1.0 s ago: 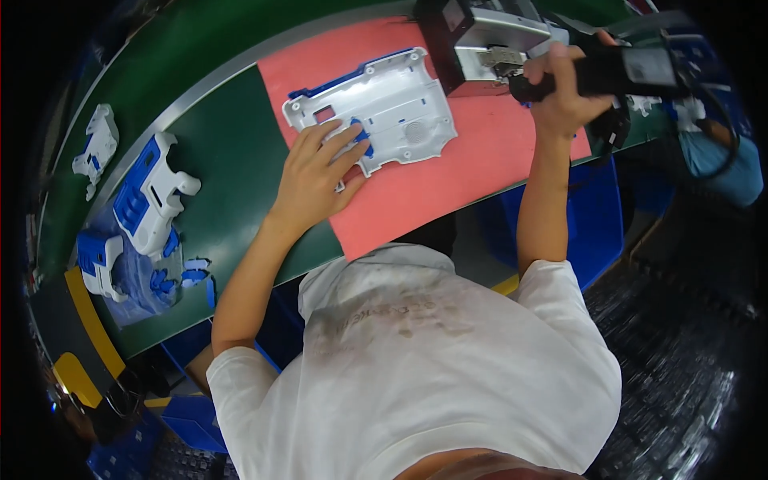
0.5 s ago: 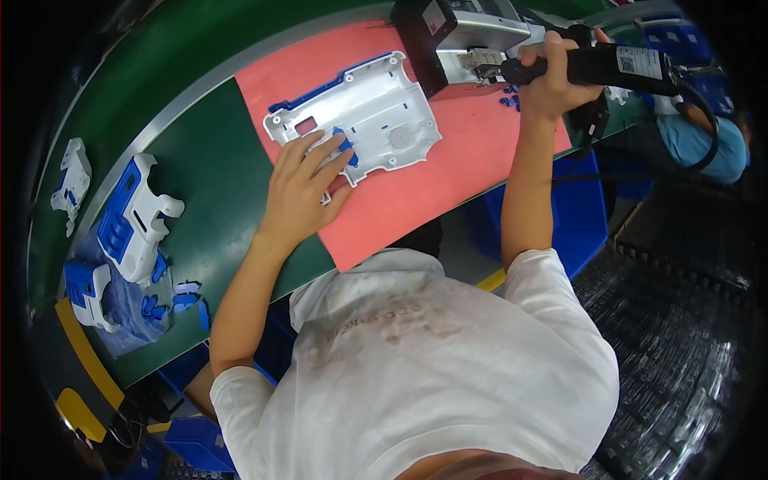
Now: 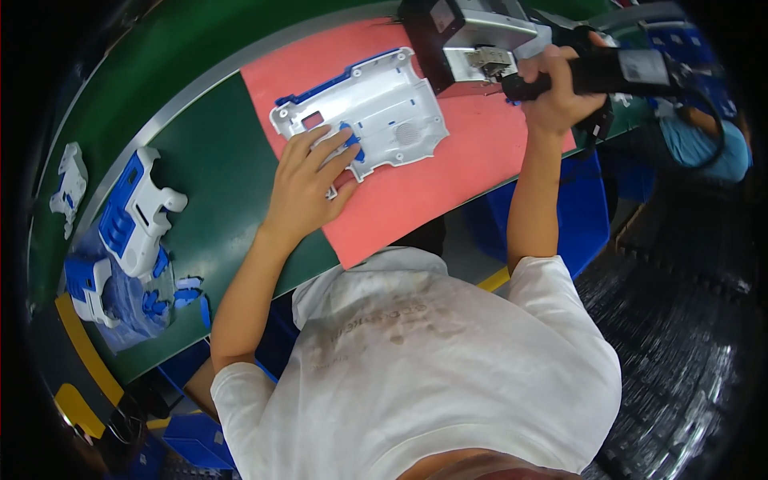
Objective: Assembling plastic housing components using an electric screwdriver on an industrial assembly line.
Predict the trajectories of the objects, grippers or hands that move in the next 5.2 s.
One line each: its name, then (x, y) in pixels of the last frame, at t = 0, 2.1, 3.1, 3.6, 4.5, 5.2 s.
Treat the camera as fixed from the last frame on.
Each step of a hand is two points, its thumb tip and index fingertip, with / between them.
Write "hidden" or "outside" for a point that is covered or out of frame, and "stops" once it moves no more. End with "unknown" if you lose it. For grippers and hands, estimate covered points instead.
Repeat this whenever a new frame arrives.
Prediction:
black electric screwdriver: (598, 72) (422, 54) (422, 54) (652, 43) (584, 83) (422, 50)
right hand: (546, 50)/(586, 31) (340, 76)/(374, 15) (345, 71)/(388, 3) (626, 2)/(640, 15) (519, 61)/(590, 25) (352, 63)/outside

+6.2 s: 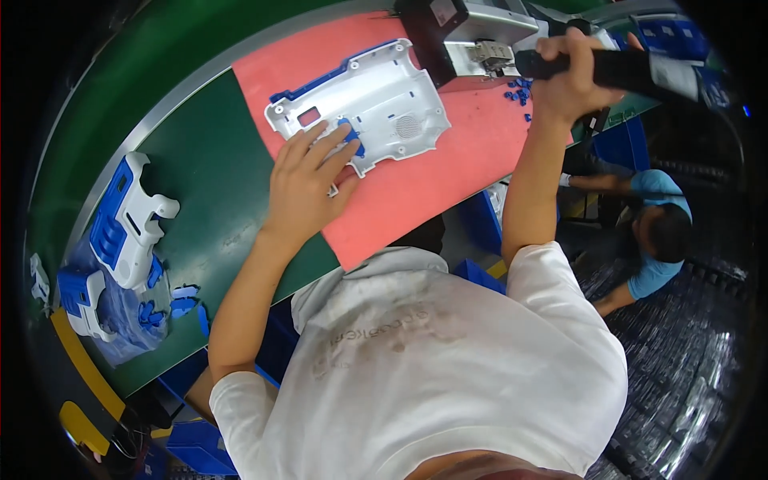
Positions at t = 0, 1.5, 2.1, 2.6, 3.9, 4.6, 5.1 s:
black electric screwdriver: (618, 68) (451, 69) (460, 90) (438, 86) (600, 80) (594, 57) (508, 66)
white and blue plastic housing shell: (362, 108) (350, 114) (350, 112) (349, 121) (364, 106) (364, 106) (350, 108)
left hand: (348, 177)/(353, 147) (353, 173)/(356, 143) (355, 173)/(353, 145) (355, 170)/(355, 141) (354, 169)/(354, 128) (352, 171)/(353, 130) (357, 175)/(350, 119)
right hand: (567, 36)/(625, 34) (376, 81)/(427, 12) (366, 102)/(399, 54) (358, 104)/(408, 29) (548, 49)/(609, 36) (552, 35)/(596, 24) (435, 70)/(497, 5)

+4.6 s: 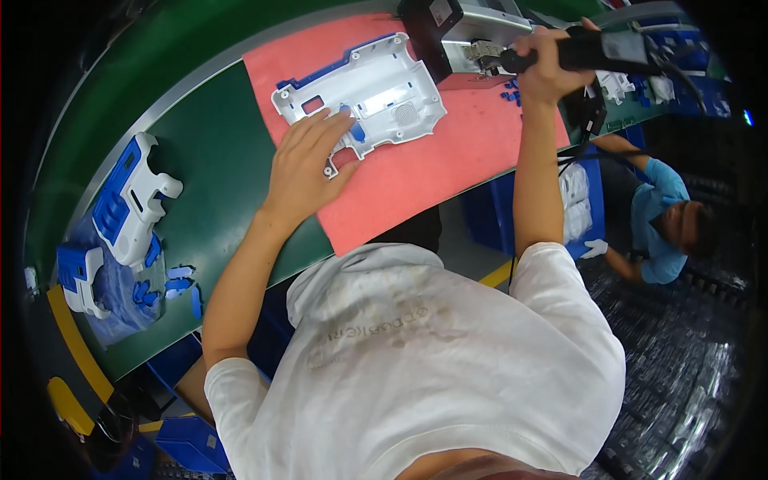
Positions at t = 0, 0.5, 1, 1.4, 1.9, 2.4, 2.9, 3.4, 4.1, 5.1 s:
black electric screwdriver: (582, 53) (494, 55) (580, 58) (630, 51) (608, 67) (583, 48) (545, 61) (414, 45) (416, 56) (569, 41)
white and blue plastic housing shell: (364, 98) (351, 100) (364, 97) (365, 97) (364, 96) (363, 98) (356, 100) (344, 102) (343, 104) (358, 99)
left hand: (349, 161)/(352, 120) (355, 165)/(350, 110) (355, 167)/(349, 112) (353, 167)/(349, 115) (348, 165)/(348, 114) (349, 166)/(347, 116) (353, 168)/(347, 115) (357, 167)/(349, 118) (356, 166)/(346, 117) (347, 166)/(338, 112)
right hand: (541, 33)/(584, 22) (427, 59)/(483, 1) (544, 36)/(585, 16) (596, 6)/(632, 26) (576, 34)/(605, 35) (544, 27)/(568, 19) (477, 56)/(531, 6) (350, 62)/(391, 4) (347, 73)/(384, 18) (525, 27)/(564, 12)

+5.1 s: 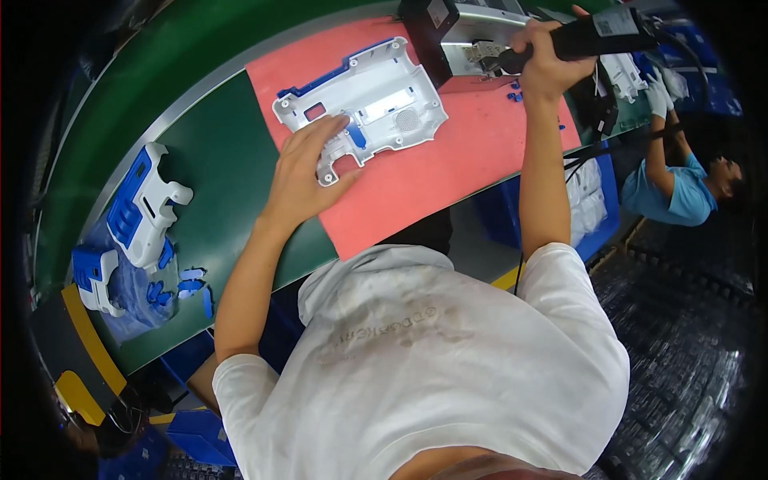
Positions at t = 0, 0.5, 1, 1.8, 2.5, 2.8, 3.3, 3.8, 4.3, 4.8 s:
black electric screwdriver: (576, 40) (597, 55) (578, 44) (590, 64) (588, 46) (590, 64) (583, 56) (460, 54) (444, 73) (455, 96)
right hand: (529, 26)/(569, 8) (545, 29)/(599, 19) (536, 25)/(572, 12) (539, 32)/(577, 18) (546, 28)/(580, 17) (544, 41)/(582, 26) (536, 45)/(574, 25) (377, 78)/(411, 11) (357, 94)/(372, 109) (364, 115)/(392, 73)

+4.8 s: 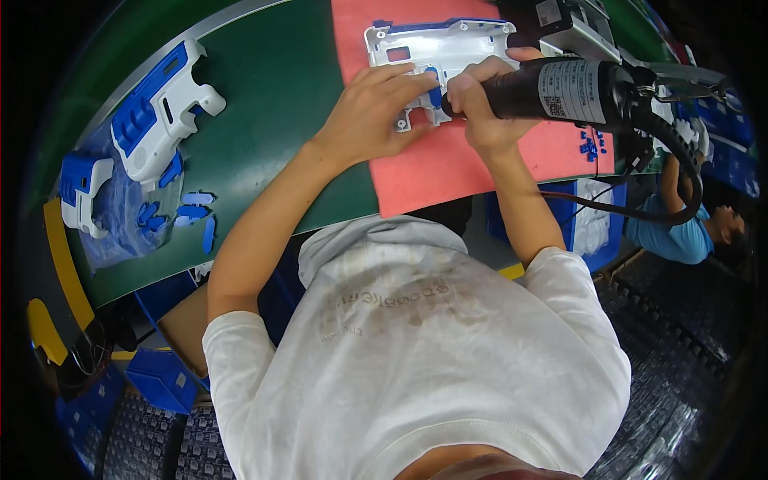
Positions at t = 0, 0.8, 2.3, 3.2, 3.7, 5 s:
black electric screwdriver: (540, 91) (629, 92) (677, 115) stops
white and blue plastic housing shell: (437, 65) outside outside stops
left hand: (422, 122)/(433, 83) outside (317, 46)/(297, 14) unknown
right hand: (458, 75)/(505, 48) (606, 65)/(625, 70) (544, 107)/(556, 103) (581, 129)/(584, 133) (579, 125)/(591, 121) (599, 136)/(596, 126)

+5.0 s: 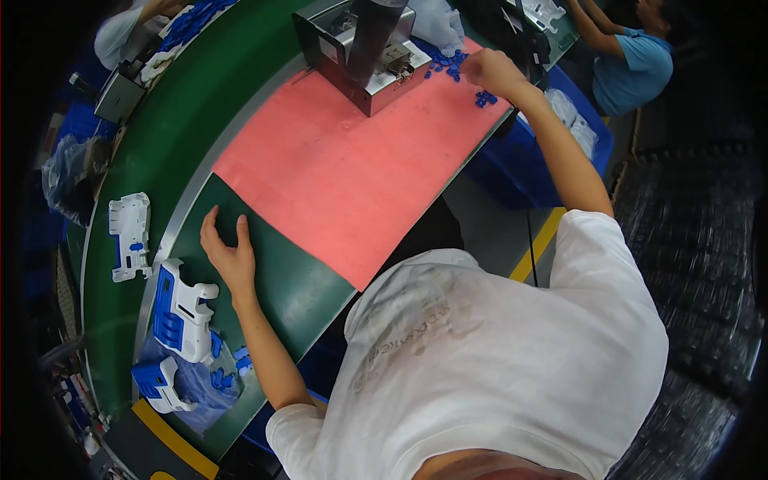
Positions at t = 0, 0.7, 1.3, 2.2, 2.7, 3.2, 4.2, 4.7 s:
right hand: (468, 78)/(459, 70) (469, 71)/(464, 63) (435, 107)/(440, 84) (453, 148)/(454, 140) (430, 117)/(437, 92) (402, 105)/(423, 84) (426, 97)/(432, 93) (428, 104)/(443, 95)

